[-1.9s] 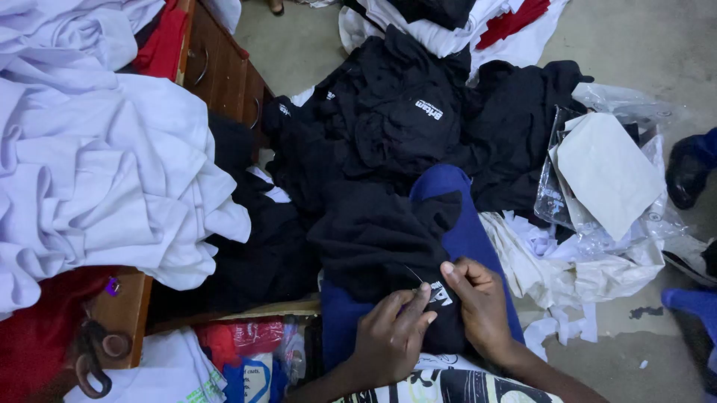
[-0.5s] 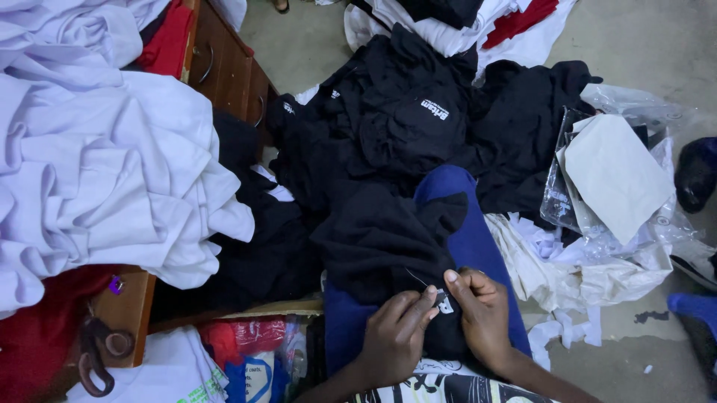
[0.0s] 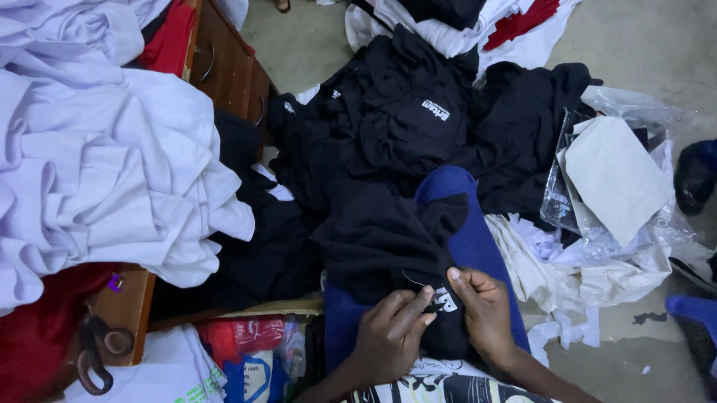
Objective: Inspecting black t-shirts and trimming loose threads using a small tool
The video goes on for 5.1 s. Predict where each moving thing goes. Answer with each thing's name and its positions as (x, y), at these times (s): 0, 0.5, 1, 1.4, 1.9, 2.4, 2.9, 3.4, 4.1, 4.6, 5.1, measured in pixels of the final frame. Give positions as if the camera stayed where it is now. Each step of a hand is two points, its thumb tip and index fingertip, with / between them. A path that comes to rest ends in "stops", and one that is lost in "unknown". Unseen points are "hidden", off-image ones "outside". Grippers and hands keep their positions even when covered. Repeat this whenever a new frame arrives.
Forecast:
black t-shirt with white Britam logo: (394, 251) (395, 250) (396, 250) (395, 251) (394, 251) (394, 252) (394, 252) (394, 253) (395, 252) (394, 253) (406, 263)
small purple thread snips: (430, 305) (432, 305) (431, 306) (430, 303) (429, 302) (428, 303) (427, 304) (430, 306) (428, 302) (426, 304) (352, 271)
left hand: (429, 317)/(431, 290) (427, 318)/(430, 291) (425, 314)/(433, 291) (426, 312)/(429, 288) (426, 313)/(429, 291) (427, 314)/(428, 290) (425, 312)/(427, 288) (426, 316)/(430, 293) (429, 314)/(428, 291) (423, 309)/(429, 290) (381, 265)/(378, 283)
right hand: (454, 276)/(454, 298) (454, 274)/(454, 299) (451, 273)/(447, 294) (452, 275)/(450, 300) (451, 273)/(450, 297) (449, 276)/(453, 300) (451, 275)/(451, 300) (451, 273)/(454, 298) (450, 274)/(452, 300) (449, 274)/(451, 297) (499, 227)/(478, 229)

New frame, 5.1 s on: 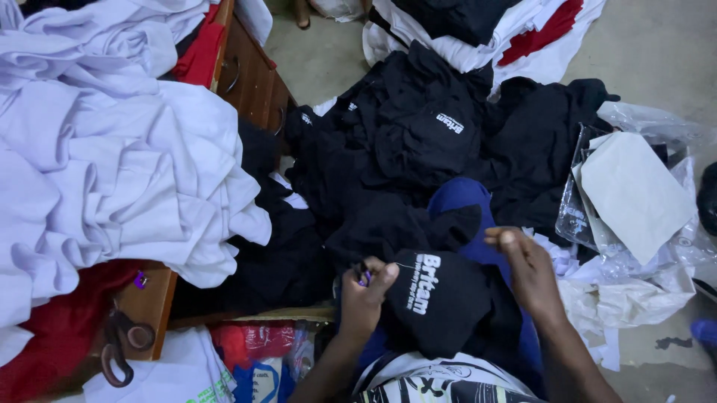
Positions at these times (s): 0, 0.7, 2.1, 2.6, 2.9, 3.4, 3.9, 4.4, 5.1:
small purple thread snips: (364, 275) (390, 307) (387, 272) (413, 309) (416, 310) hidden hidden hidden hidden
left hand: (392, 270)/(389, 287) (418, 308)/(405, 323) (412, 285)/(384, 247) (419, 317)/(419, 292) (418, 316)/(421, 292) (417, 315)/(423, 294) (416, 311)/(419, 289) (424, 325)/(427, 301) (421, 322)/(427, 301)
right hand: (508, 234)/(488, 237) (464, 297)/(452, 287) (454, 284)/(438, 278) (457, 281)/(444, 275) (459, 282)/(443, 277) (459, 283)/(444, 277) (459, 281)/(446, 274) (466, 272)/(453, 265) (466, 275)/(452, 269)

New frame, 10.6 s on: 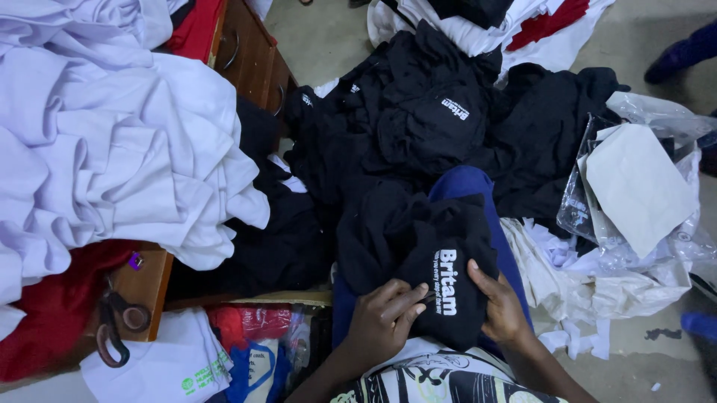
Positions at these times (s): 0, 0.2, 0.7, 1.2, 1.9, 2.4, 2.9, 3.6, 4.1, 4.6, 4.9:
small purple thread snips: hidden hidden hidden hidden hidden hidden (421, 283) (414, 286) (404, 295) (413, 288) (414, 288)
left hand: (420, 306)/(424, 290) (421, 306)/(424, 288) (420, 307)/(425, 288) (419, 307)/(424, 290) (427, 387)/(450, 393) (440, 325)/(467, 303) (424, 292)/(426, 262) (419, 292)/(421, 265) (422, 293)/(422, 266) (418, 288)/(423, 269) (415, 284)/(422, 265)
right hand: (473, 266)/(455, 256) (461, 293)/(462, 262) (473, 265)/(454, 256) (471, 265)/(453, 255) (445, 294)/(434, 270) (474, 262)/(463, 259) (466, 269)/(446, 267) (462, 274)/(446, 269) (463, 277)/(447, 278) stops

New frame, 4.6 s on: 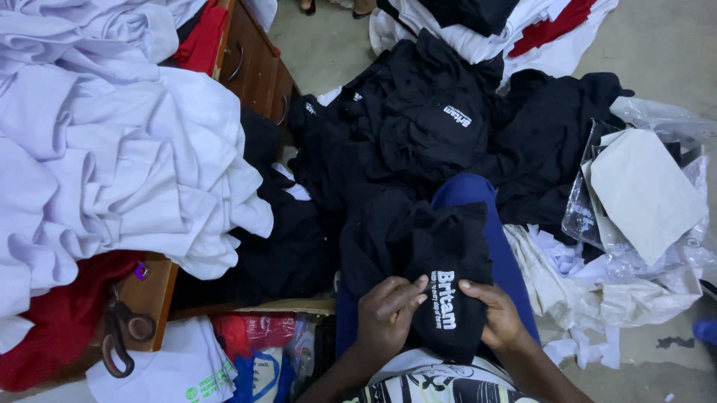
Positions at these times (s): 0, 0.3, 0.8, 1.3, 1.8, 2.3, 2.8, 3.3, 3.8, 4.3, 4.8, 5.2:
black t-shirt with white Britam logo: (417, 263) (417, 263) (418, 264) (422, 258) (422, 256) (424, 256) (420, 254) (431, 277) (431, 270) (433, 245) hidden hidden
black t-shirt with white Britam logo: (431, 128) (431, 128) (431, 128) (431, 128) (431, 128) (431, 128) (431, 128) (431, 128) (431, 128) (426, 144) (441, 225) (430, 257)
small purple thread snips: (417, 298) (418, 298) (420, 299) (422, 299) (434, 299) (436, 298) (431, 293) (394, 267) (352, 241) (373, 228) (384, 243) (361, 294)
left hand: (422, 298)/(426, 279) (419, 294)/(425, 275) (440, 357)/(454, 340) (442, 308)/(425, 269) (434, 309)/(434, 280) (433, 309)/(438, 278) (435, 303)/(432, 272) (401, 264)/(418, 255) (361, 234)/(373, 240) (386, 226)/(397, 230) (400, 234)/(411, 230) (385, 274)/(393, 269)
right hand: (467, 287)/(449, 286) (467, 288)/(449, 284) (465, 282)/(450, 274) (458, 282)/(452, 259) (461, 279)/(454, 263) (463, 278)/(457, 258) (455, 282)/(447, 262) (499, 311)/(482, 303) (483, 228)/(506, 221) (435, 167)/(436, 168) (502, 276)/(500, 280) (514, 243)/(481, 240)

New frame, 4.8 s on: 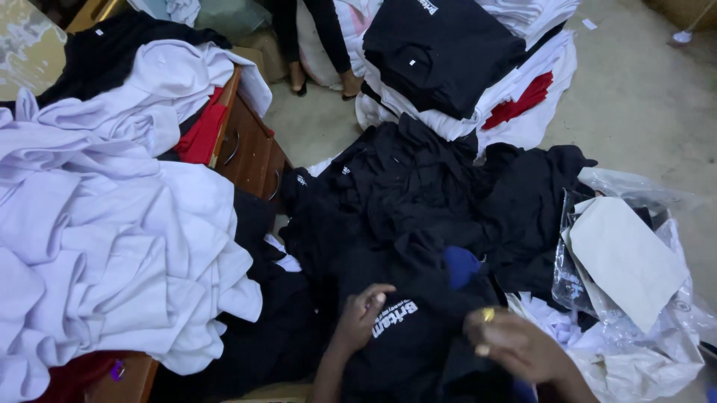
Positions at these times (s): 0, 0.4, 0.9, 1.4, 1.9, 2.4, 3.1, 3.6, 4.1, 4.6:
black t-shirt with white Britam logo: (409, 313) (405, 337) (402, 341) (402, 337) (399, 340) (400, 330) stops
small purple thread snips: (367, 305) (341, 370) hidden hidden hidden (405, 365) (405, 354) (402, 355) stops
left hand: (382, 296)/(394, 290) (364, 347)/(373, 340) (403, 378)/(399, 366) (399, 388)/(402, 371) (397, 391)/(403, 376) (421, 381)/(407, 339) (408, 363)/(399, 335) (404, 360)/(397, 338) (402, 355)/(396, 333) (401, 353)/(397, 332)
right hand: (481, 349)/(481, 350) (494, 308)/(463, 300) (467, 322)/(453, 312) (454, 355)/(452, 324) (452, 357)/(440, 363) (434, 346)/(430, 331) (436, 358)/(430, 341) (447, 371)/(425, 347) (433, 358)/(424, 345) (434, 348)/(424, 344)

